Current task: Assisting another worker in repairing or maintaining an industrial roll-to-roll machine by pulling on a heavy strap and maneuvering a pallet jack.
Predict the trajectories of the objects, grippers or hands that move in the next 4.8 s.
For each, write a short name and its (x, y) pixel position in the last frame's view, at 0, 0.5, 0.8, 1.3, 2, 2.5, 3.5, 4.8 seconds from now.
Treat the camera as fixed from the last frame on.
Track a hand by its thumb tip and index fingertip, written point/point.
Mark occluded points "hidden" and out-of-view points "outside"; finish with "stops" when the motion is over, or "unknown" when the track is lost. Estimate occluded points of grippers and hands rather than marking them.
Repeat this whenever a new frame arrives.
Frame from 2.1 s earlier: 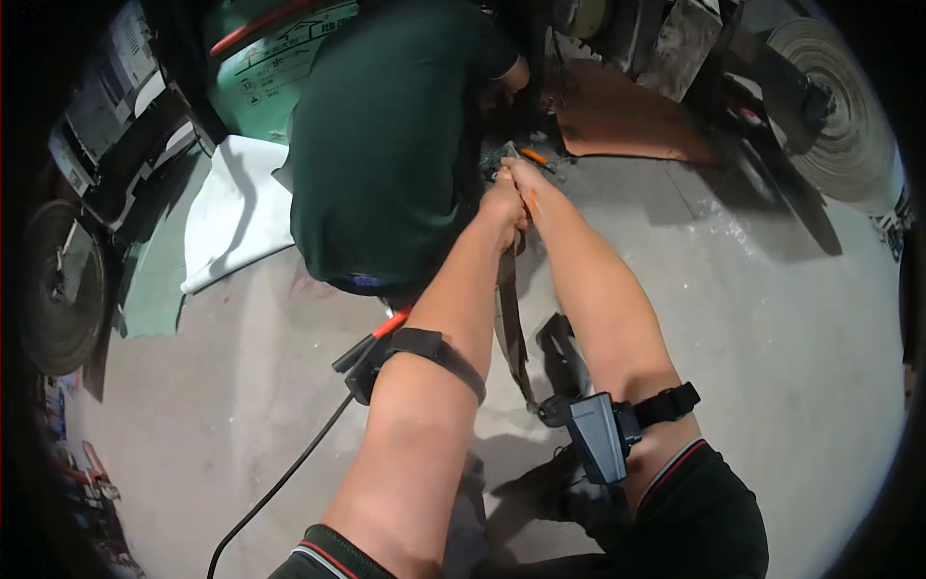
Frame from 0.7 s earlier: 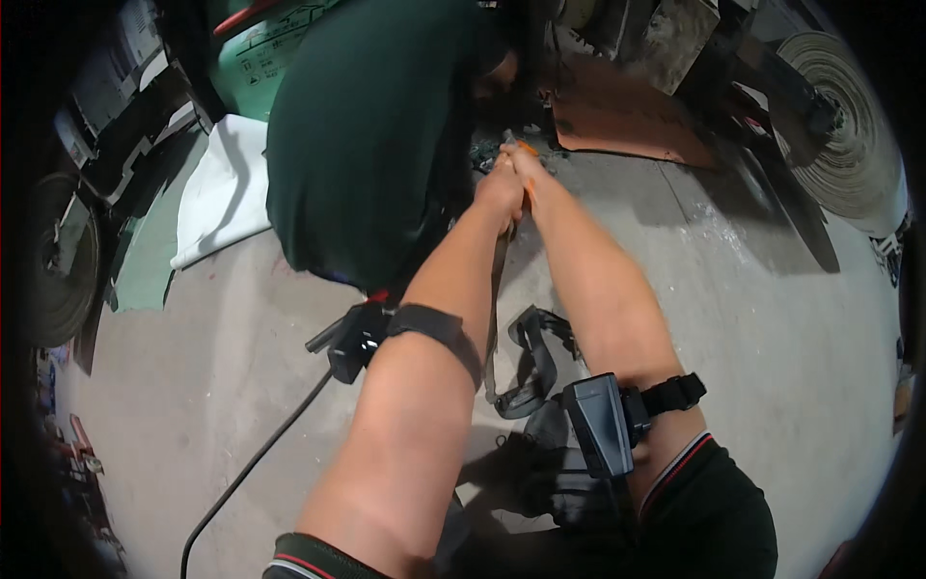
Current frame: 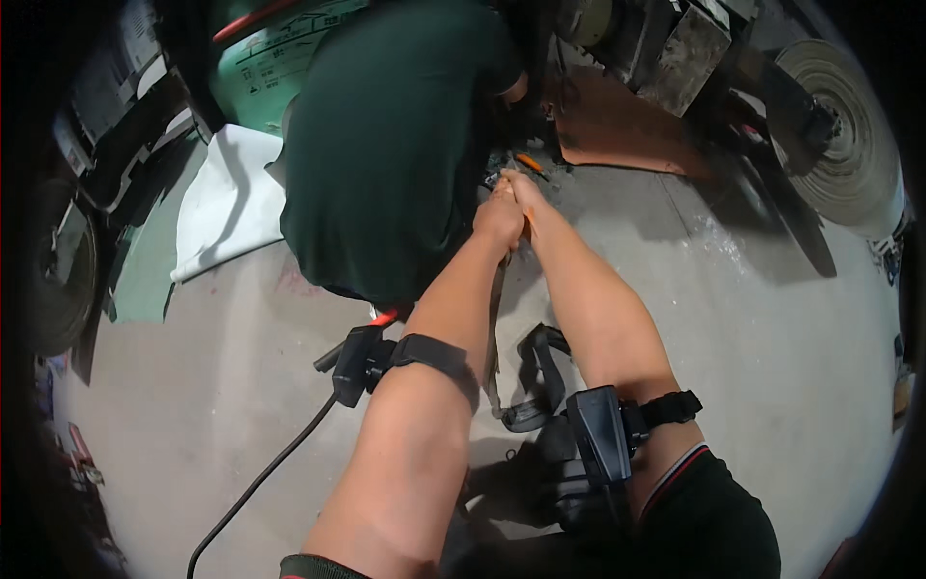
long gray-brown strap: (496, 289) (489, 292) (475, 287) (452, 288) (463, 289) (442, 284) (469, 289) (467, 283)
left hand: (508, 192)/(508, 205) (510, 175)/(517, 209) (479, 177)/(487, 209) (473, 176)/(481, 206) (488, 178)/(490, 208) (468, 177)/(478, 206) (504, 178)/(509, 206) (503, 174)/(505, 204)
right hand: (502, 170)/(499, 185) (500, 164)/(498, 180) (469, 164)/(462, 178) (468, 166)/(463, 180) (483, 165)/(479, 180) (469, 167)/(467, 181) (493, 162)/(493, 176) (495, 156)/(486, 167)

